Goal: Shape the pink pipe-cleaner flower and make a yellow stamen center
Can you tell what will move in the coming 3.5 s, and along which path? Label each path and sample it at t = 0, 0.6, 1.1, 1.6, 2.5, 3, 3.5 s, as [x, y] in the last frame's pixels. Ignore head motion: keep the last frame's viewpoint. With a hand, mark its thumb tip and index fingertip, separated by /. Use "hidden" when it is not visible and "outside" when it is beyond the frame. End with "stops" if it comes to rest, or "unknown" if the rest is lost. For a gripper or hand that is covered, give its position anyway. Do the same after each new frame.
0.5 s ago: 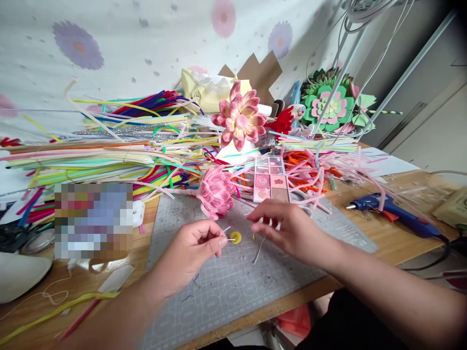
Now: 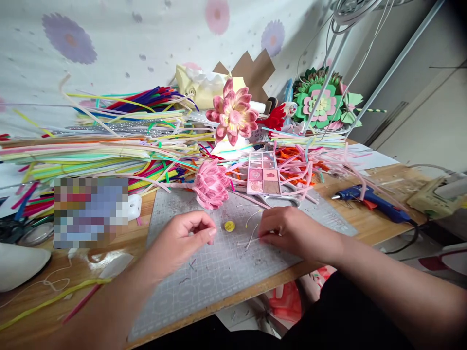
long yellow tape strip: [62, 295] [134, 291] [152, 274] outside [181, 292] outside [168, 302]
thin white wire piece: [250, 242] [261, 242] stops
left hand: [217, 229]/[214, 237] [166, 247]/[169, 246] [168, 245]/[167, 251] [167, 276]/[164, 285] [58, 338]/[66, 313] unknown
right hand: [259, 238]/[261, 247] [290, 212]/[281, 210] [239, 251]/[228, 253] [164, 328]/[182, 298] [331, 286]/[320, 283] [316, 260]/[313, 260] [247, 256]/[252, 264]

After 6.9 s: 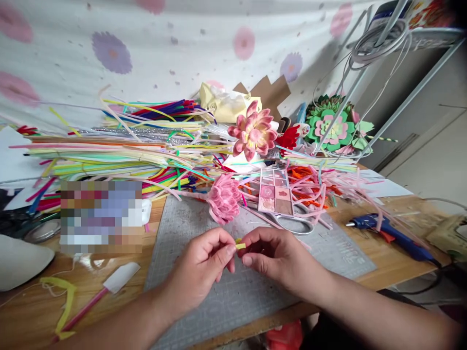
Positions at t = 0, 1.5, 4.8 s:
blue hot glue gun: [385, 229] [385, 229] outside
right hand: [239, 258]/[242, 254] [264, 238]/[265, 238] outside

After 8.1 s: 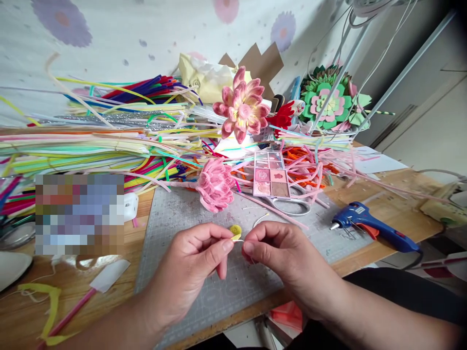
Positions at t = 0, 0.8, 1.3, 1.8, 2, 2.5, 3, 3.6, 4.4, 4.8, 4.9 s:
short yellow tape piece: [235, 238] [234, 238] [235, 246] [236, 249] [237, 249] [240, 245] [238, 246] stops
thin white wire piece: [239, 242] [243, 260] [237, 258] [235, 260] hidden hidden hidden [241, 257] [241, 256] [236, 261] [238, 262]
left hand: [233, 239]/[235, 243] [231, 237]/[232, 242] [233, 242]/[236, 251] [234, 245]/[236, 256] [234, 246]/[236, 261] [235, 250]/[243, 255] [234, 244]/[234, 257] [233, 247]/[233, 261] [235, 246]/[235, 262] [233, 246]/[234, 261] [233, 247]/[234, 258]
right hand: [238, 246]/[246, 252] [234, 246]/[241, 259] [240, 240]/[237, 246] [231, 257]/[237, 251] [229, 261]/[237, 252] [245, 245]/[237, 254] [243, 249]/[236, 255] [237, 251]/[237, 252] [244, 243]/[236, 256] [237, 253]/[236, 252] [236, 255]/[239, 254]

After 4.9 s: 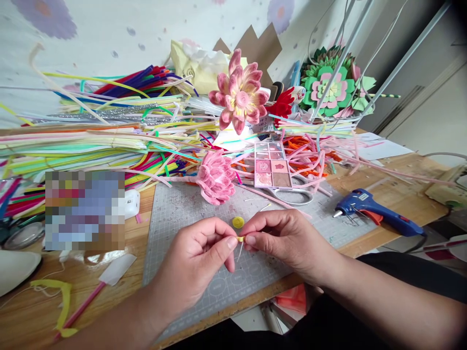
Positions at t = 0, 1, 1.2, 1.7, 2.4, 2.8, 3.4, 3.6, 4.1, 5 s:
short yellow tape piece: [240, 239] [231, 244] [232, 245] [235, 244] [240, 244] [239, 248] [240, 240] [239, 242] [240, 244] [234, 227]
thin white wire piece: [241, 251] hidden hidden hidden [248, 257] [251, 266] [248, 252] [247, 254] [244, 259] [241, 237]
left hand: [235, 237]/[237, 247] [234, 244]/[238, 253] [234, 244]/[241, 251] [234, 246]/[237, 258] [237, 244]/[238, 258] [239, 247]/[240, 259] [236, 240]/[237, 253] [236, 243]/[237, 258] [238, 242]/[237, 258] [237, 227]/[235, 239]
right hand: [239, 244]/[242, 244] [239, 245]/[243, 246] [243, 242]/[239, 246] [250, 240]/[241, 244] [246, 244]/[247, 246] [238, 252]/[250, 248] [243, 244]/[237, 241] [237, 241]/[241, 242] [240, 243]/[243, 238] [388, 213]/[378, 207]

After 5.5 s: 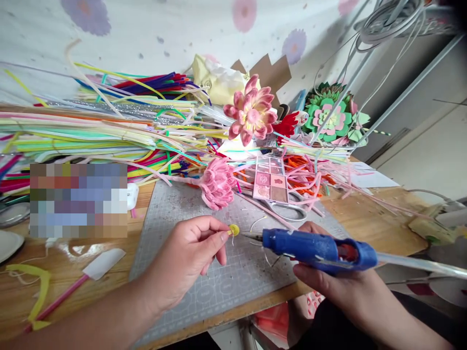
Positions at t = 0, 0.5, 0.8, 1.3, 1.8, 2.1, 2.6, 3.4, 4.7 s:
blue hot glue gun: [314, 250] [298, 256] [299, 256] [299, 255] [358, 218] [352, 223] stops
short yellow tape piece: [228, 233] [227, 233] [230, 234] [231, 233] [231, 236] [232, 238] [237, 244] [239, 247] [227, 228]
thin white wire piece: [233, 241] [229, 241] [234, 245] [237, 243] [238, 243] [242, 249] [244, 254] [252, 263] [231, 234]
left hand: [230, 230]/[232, 239] [227, 231]/[230, 238] [227, 235]/[231, 237] [224, 238]/[230, 247] [230, 235]/[232, 243] [235, 237]/[234, 248] [237, 241]/[237, 253] [237, 244]/[234, 260] [228, 227]/[223, 242]
right hand: [295, 267]/[302, 259] [281, 264]/[289, 273] [283, 260]/[290, 272] [286, 264]/[284, 267] [345, 228]/[354, 235] [347, 230]/[355, 240] [247, 245]/[234, 241] [235, 247]/[244, 248] [308, 199]/[306, 199]

